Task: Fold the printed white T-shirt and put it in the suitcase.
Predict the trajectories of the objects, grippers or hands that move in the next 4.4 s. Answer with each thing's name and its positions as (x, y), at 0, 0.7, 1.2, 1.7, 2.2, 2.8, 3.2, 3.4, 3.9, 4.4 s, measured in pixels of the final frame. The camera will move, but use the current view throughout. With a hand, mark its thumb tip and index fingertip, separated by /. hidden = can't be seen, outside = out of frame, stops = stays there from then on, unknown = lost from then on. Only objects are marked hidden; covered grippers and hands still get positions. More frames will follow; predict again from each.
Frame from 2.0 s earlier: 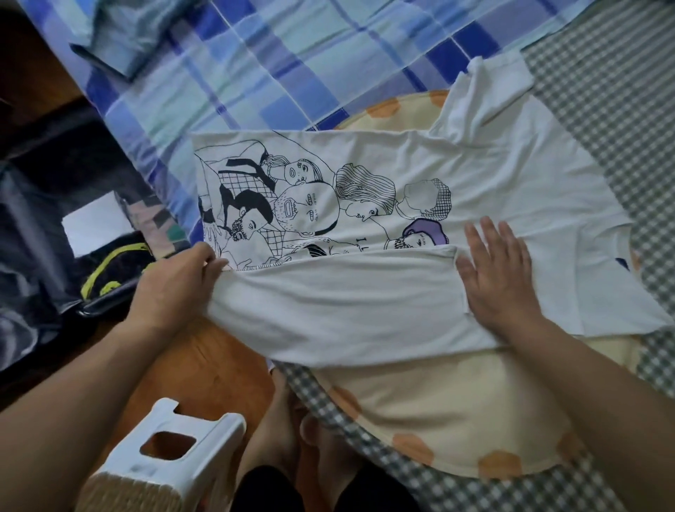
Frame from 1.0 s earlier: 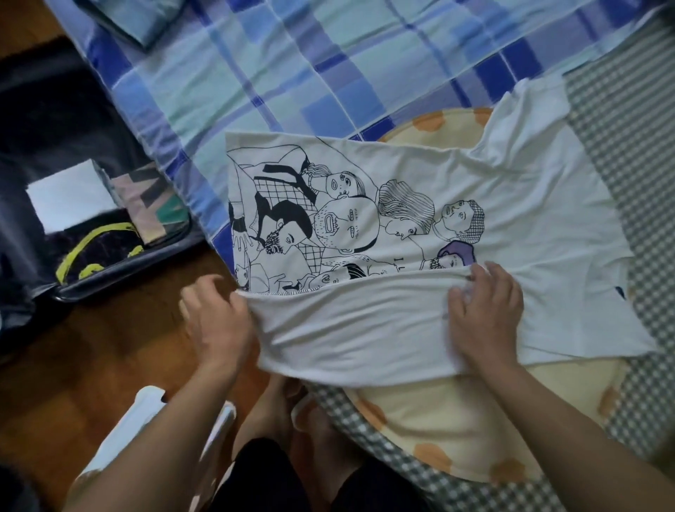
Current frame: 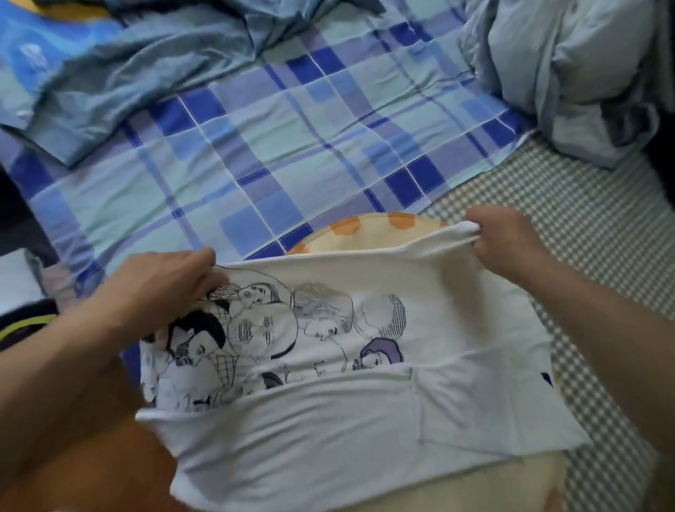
printed white T-shirt: (343, 354) (372, 444) (370, 428) (387, 427) (399, 427) (398, 427) (390, 414) (396, 425) (410, 424) (374, 416)
left hand: (226, 278)/(196, 277) outside outside (416, 451)/(418, 404) (442, 510)/(446, 480) (435, 479)/(446, 469) (423, 497)/(431, 492) outside/(468, 511) (455, 447)/(449, 451) (433, 453)/(433, 469)
right hand: (482, 238)/(474, 236) (567, 475)/(569, 493) outside/(502, 505) (535, 488)/(529, 493) (569, 420)/(569, 415) (573, 410)/(578, 409) (540, 506)/outside outside (588, 429)/(575, 427) (540, 436)/(546, 445)

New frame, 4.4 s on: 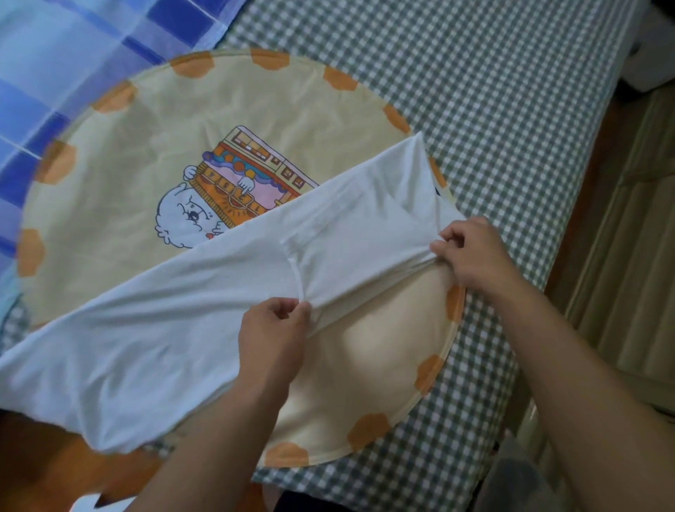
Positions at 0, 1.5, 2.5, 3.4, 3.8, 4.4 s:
printed white T-shirt: (237, 293) (284, 272) (195, 327) (194, 245) (213, 243) (93, 276)
left hand: (306, 302)/(309, 315) (287, 245)/(290, 212) (41, 379)/outside outside outside outside
right hand: (431, 242)/(437, 248) (402, 184)/(403, 165) (241, 275)/(238, 225) (328, 195)/(362, 168) (109, 343)/(100, 274) outside

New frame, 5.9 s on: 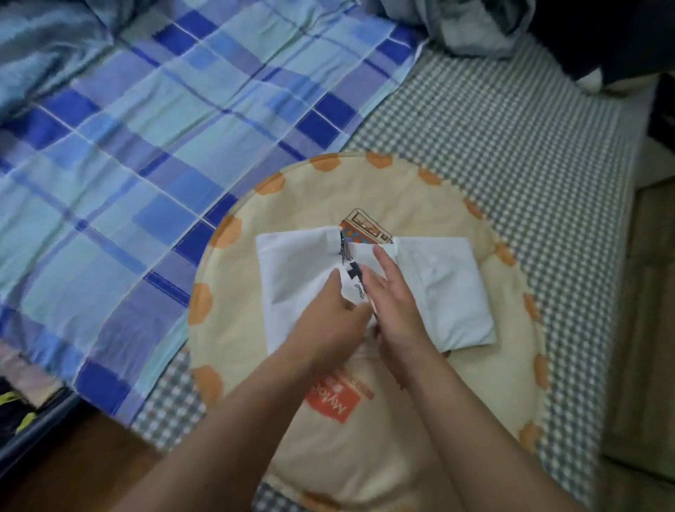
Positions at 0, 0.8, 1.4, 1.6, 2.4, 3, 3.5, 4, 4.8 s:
printed white T-shirt: (395, 285) (383, 285) (378, 295) (372, 294) (323, 299) (331, 305) (332, 304) (356, 322) outside
left hand: (366, 300)/(366, 277) (333, 297)/(323, 261) (346, 303)/(341, 262) (332, 291)/(321, 254) (294, 280)/(298, 294) (328, 280)/(320, 237) (347, 262)/(328, 234) (332, 306)/(304, 316) outside
right hand: (360, 274)/(365, 248) (355, 305)/(355, 274) (466, 287)/(481, 272) (457, 283)/(473, 269) (350, 298)/(340, 289) (335, 269)/(343, 233) (366, 330)/(371, 340) (386, 319)/(393, 323) outside

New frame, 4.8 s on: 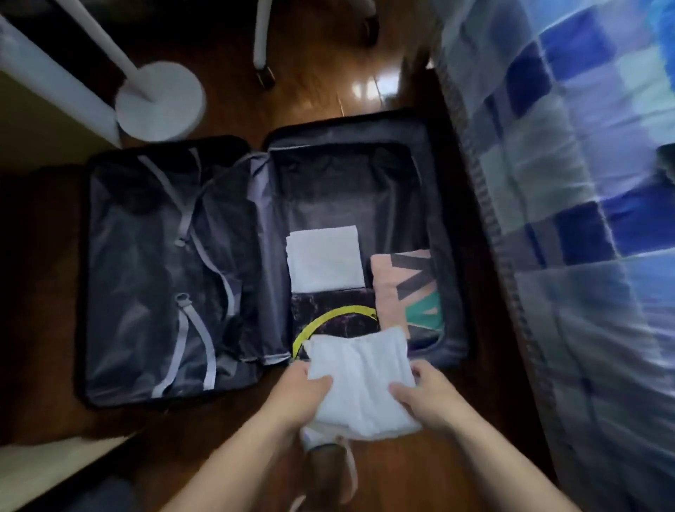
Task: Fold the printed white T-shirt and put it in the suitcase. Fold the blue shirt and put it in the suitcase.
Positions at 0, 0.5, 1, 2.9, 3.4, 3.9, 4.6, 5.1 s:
printed white T-shirt: (359, 382) (320, 255) (336, 247) stops
left hand: (331, 374)/(334, 379) (295, 278)/(303, 254) (320, 288)/(324, 286) unknown
right hand: (386, 387)/(393, 374) (351, 270)/(351, 264) (367, 285)/(364, 262) unknown

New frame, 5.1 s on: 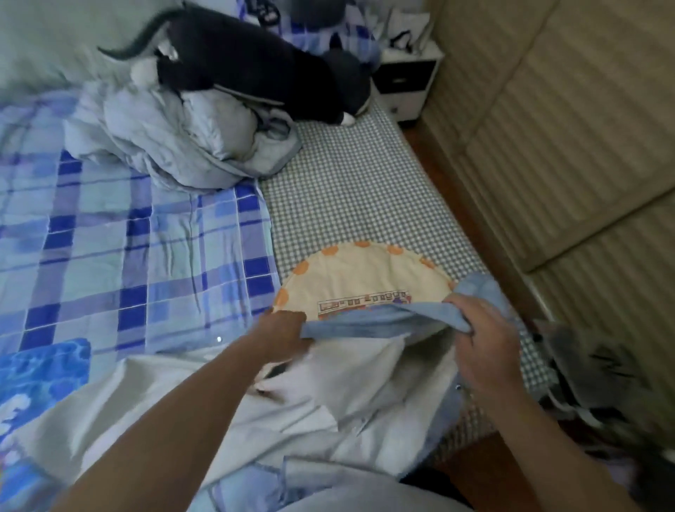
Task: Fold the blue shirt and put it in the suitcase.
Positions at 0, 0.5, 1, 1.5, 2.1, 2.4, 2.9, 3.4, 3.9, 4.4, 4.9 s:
blue button-up shirt: (332, 396) (379, 379) (510, 503) outside (416, 377) (374, 364) (369, 369) (384, 392) (430, 464) (420, 445) (434, 471)
left hand: (310, 340)/(302, 332) (134, 396)/(97, 433) unknown
right hand: (460, 309)/(447, 301) (482, 172)/(472, 208) outside unknown

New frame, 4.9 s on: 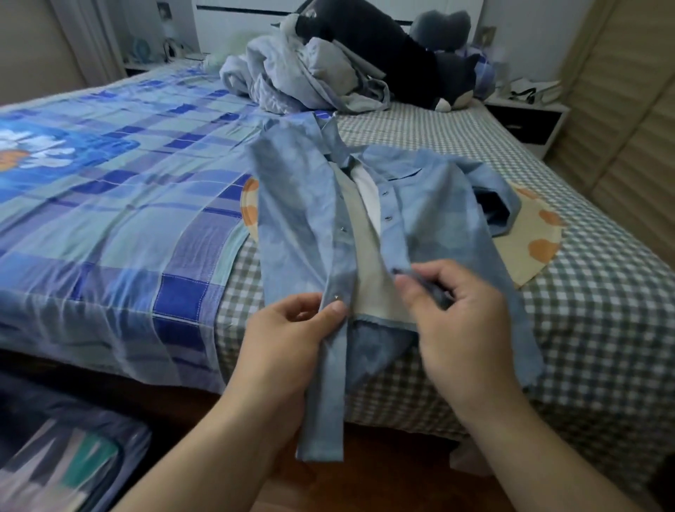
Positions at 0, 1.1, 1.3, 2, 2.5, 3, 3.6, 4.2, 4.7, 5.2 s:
blue button-up shirt: (380, 238) (376, 255) (381, 277) (371, 282) (364, 283) (366, 286) (365, 293) (361, 289) stops
left hand: (346, 306)/(347, 309) (346, 325)/(360, 324) (336, 347)/(334, 370) (330, 307)/(335, 320) (337, 321)/(327, 336) (330, 320)/(333, 333) (328, 329)/(337, 338) (304, 287)/(293, 297) (303, 253)/(309, 267) (327, 270)/(342, 271)
right hand: (396, 275)/(398, 279) (349, 320)/(344, 338) (383, 404)/(382, 402) (363, 297)/(371, 292) (341, 311)/(345, 311) (336, 323)/(340, 308) (343, 341)/(334, 319) (353, 289)/(351, 271) (346, 245)/(353, 250) (337, 261)/(340, 254)

